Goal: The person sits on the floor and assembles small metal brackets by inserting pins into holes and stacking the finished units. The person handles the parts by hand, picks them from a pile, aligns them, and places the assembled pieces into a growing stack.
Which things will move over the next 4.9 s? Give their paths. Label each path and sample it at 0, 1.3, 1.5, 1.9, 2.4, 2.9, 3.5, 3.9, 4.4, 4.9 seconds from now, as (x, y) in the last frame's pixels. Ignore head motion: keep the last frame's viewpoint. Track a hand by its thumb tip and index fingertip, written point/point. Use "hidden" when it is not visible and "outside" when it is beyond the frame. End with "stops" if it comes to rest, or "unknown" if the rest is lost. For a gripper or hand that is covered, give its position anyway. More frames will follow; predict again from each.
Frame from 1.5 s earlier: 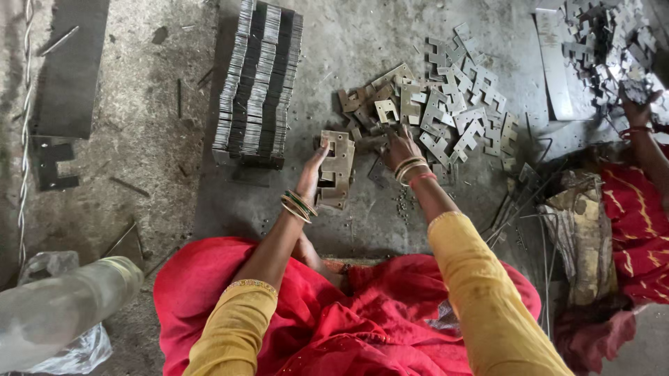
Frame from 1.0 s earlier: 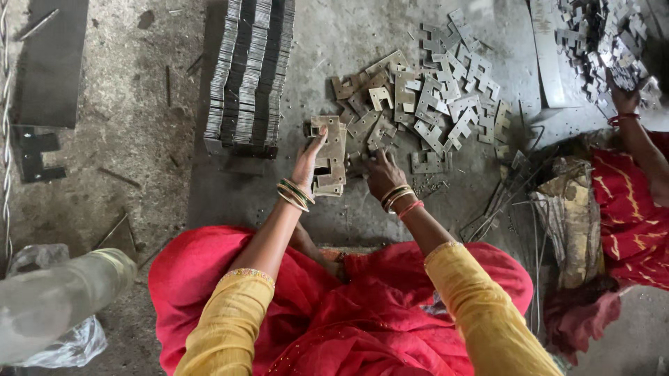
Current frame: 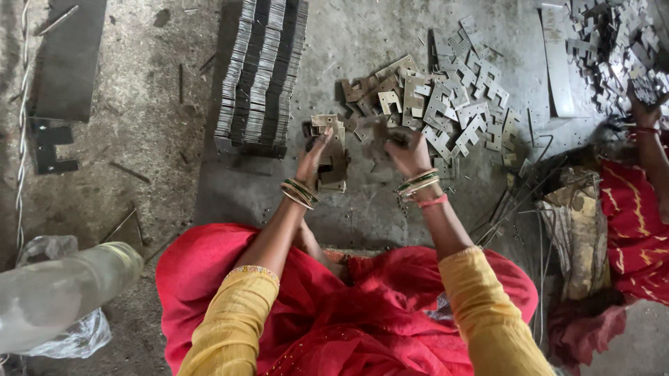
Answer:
stack of E-shaped metal plates: (330, 154) (331, 147) (330, 148) (333, 149) (334, 154) (339, 157) (331, 160) (341, 165) (332, 174) (333, 171)
shiny E-shaped metal plate: hidden (381, 185) (382, 175) (383, 172) (341, 144) hidden hidden hidden hidden hidden
left hand: (323, 129)/(333, 128) (318, 129)/(329, 116) (315, 127)/(321, 115) (316, 127)/(323, 116) (317, 127)/(327, 121) (333, 137)/(346, 140) (322, 144)/(331, 142) (332, 144)/(347, 148) (330, 149)/(341, 152) (328, 141)/(343, 149)
right hand: (385, 138)/(383, 129) (390, 151)/(389, 141) (393, 161)/(397, 157) (373, 183)/(387, 178) (376, 165)/(375, 150) (389, 211)/(388, 202) (428, 187)/(428, 168) (423, 161)/(421, 148) (461, 222)/(452, 207) (469, 209)/(464, 207)

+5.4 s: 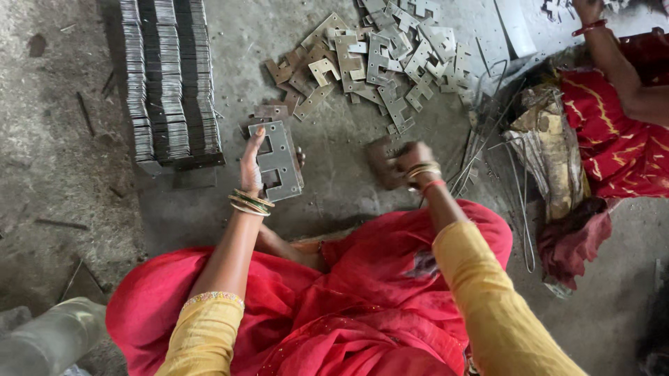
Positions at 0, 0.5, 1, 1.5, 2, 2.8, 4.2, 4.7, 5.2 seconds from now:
stack of E-shaped metal plates: (279, 160) (295, 153) (292, 157) (282, 159) (288, 163) (283, 158) (273, 145) (275, 146) (286, 148)
grey E-shaped metal plate: (385, 164) (293, 154) hidden hidden hidden hidden hidden hidden hidden
left hand: (258, 128)/(283, 133) (283, 131)/(293, 125) (291, 143)/(305, 138) (278, 145)/(287, 140) (277, 142)/(285, 137) (271, 139)/(287, 141) (264, 137)/(276, 134) (265, 136)/(280, 131) (265, 132)/(278, 127)
right hand: (396, 159)/(404, 157) (371, 135)/(380, 128) (335, 147)/(329, 126) (383, 109)/(393, 102) (352, 141)/(343, 130) (354, 46)/(366, 25) (364, 70)/(371, 66) (351, 63)/(370, 60) (335, 113)/(332, 98)

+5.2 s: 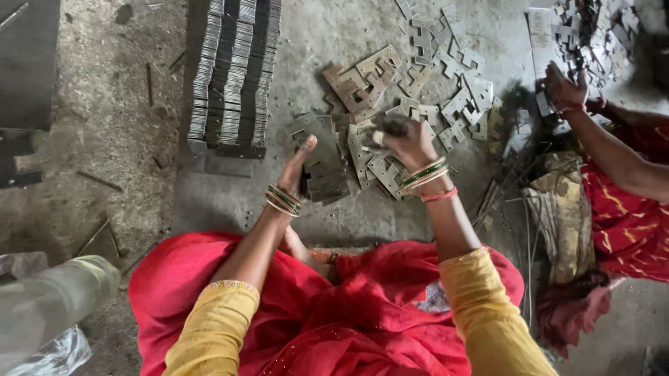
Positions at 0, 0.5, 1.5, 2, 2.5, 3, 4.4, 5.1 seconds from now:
stack of E-shaped metal plates: (322, 162) (320, 156) (326, 158) (316, 155) (312, 161) (351, 195) (318, 187) (317, 192)
dark E-shaped metal plate: hidden hidden (366, 192) (360, 196) (349, 156) hidden hidden hidden
left hand: (309, 143)/(319, 141) (307, 131)/(317, 130) (318, 148)/(331, 142) (305, 134)/(326, 137) (307, 147)/(323, 150) (335, 206)/(337, 172) (295, 147)/(288, 139) (259, 142)/(232, 98)
right hand: (379, 141)/(379, 126) (390, 166)/(390, 151) (406, 131)/(413, 124) (351, 197)/(374, 184) (367, 162)/(367, 146) (350, 217)/(376, 178) (324, 211)/(344, 169) (325, 213)/(335, 176)

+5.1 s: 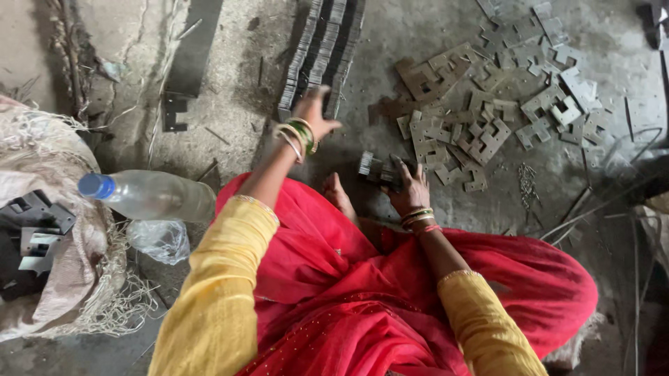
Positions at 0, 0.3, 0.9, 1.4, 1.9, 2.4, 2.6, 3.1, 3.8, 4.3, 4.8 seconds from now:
stack of E-shaped metal plates: (378, 170) (376, 173) (379, 150) (324, 117) (308, 126) (308, 130) (308, 134) (308, 131) (307, 127) (310, 127) hidden
left hand: (338, 125)/(324, 89) (308, 129)/(276, 90) (308, 121)/(278, 85) (294, 115)/(280, 95) (283, 104)/(281, 111) (292, 125)/(279, 122) (293, 123)/(277, 121) (290, 110)/(287, 116) (294, 117)/(285, 102) (280, 98)/(283, 102) (305, 104)/(289, 101)
right hand: (384, 191)/(397, 158) (380, 189)/(397, 163) (373, 174)/(390, 152) (329, 143)/(345, 113) (308, 150)/(317, 105) (305, 155)/(312, 111) (303, 157)/(311, 111) (301, 155)/(309, 111) (295, 157)/(310, 108) (308, 137)/(330, 118) (318, 140)/(335, 119)

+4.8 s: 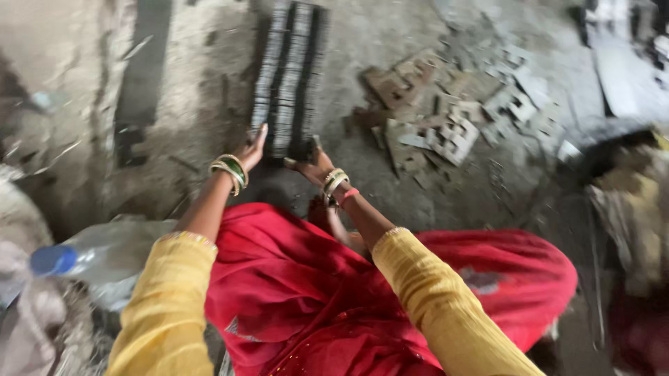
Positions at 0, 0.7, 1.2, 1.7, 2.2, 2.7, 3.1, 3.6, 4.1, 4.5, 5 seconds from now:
small stack of E-shaped metal plates: hidden hidden hidden (370, 161) (368, 166) (364, 168) (363, 160) (362, 156) (353, 159) (363, 159) (359, 150)
left hand: (267, 127)/(248, 123) (371, 135)/(368, 140) (378, 152)/(376, 156) (370, 143)/(376, 154) (360, 125)/(364, 128) (360, 138)/(363, 141) (364, 137)/(363, 141) (366, 137)/(362, 141) (361, 138)/(356, 143) (364, 148)/(359, 143) (344, 116)/(346, 114)
right hand: (287, 162)/(300, 137) (409, 171)/(415, 159) (426, 155)/(419, 134) (421, 145)/(427, 139) (414, 139)/(424, 130) (440, 142)/(427, 131) (419, 153)/(428, 138) (418, 156)/(418, 142) (407, 161)/(404, 147) (388, 127)/(381, 116) (393, 142)/(391, 132)

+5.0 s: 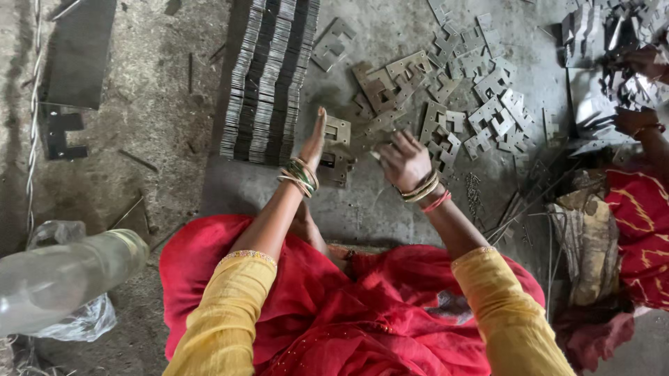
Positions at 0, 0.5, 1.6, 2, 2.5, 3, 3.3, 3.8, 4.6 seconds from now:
small stack of E-shaped metal plates: (334, 151) (331, 142) (334, 141) (327, 138) (327, 139) (328, 141) (329, 140) (336, 147) (335, 147)
left hand: (322, 113)/(322, 108) (333, 136)/(327, 129) (313, 115)/(335, 119) (307, 110)/(332, 116) (307, 107)/(330, 116) (311, 111)/(328, 108) (313, 115)/(327, 116) stops
right hand: (377, 152)/(376, 142) (362, 124)/(364, 102) (368, 101)/(387, 77) (352, 158)/(358, 132) (363, 171)/(358, 151) (355, 180)/(358, 166) (362, 175)/(367, 164) (372, 131)/(394, 123) (393, 118)/(389, 91)

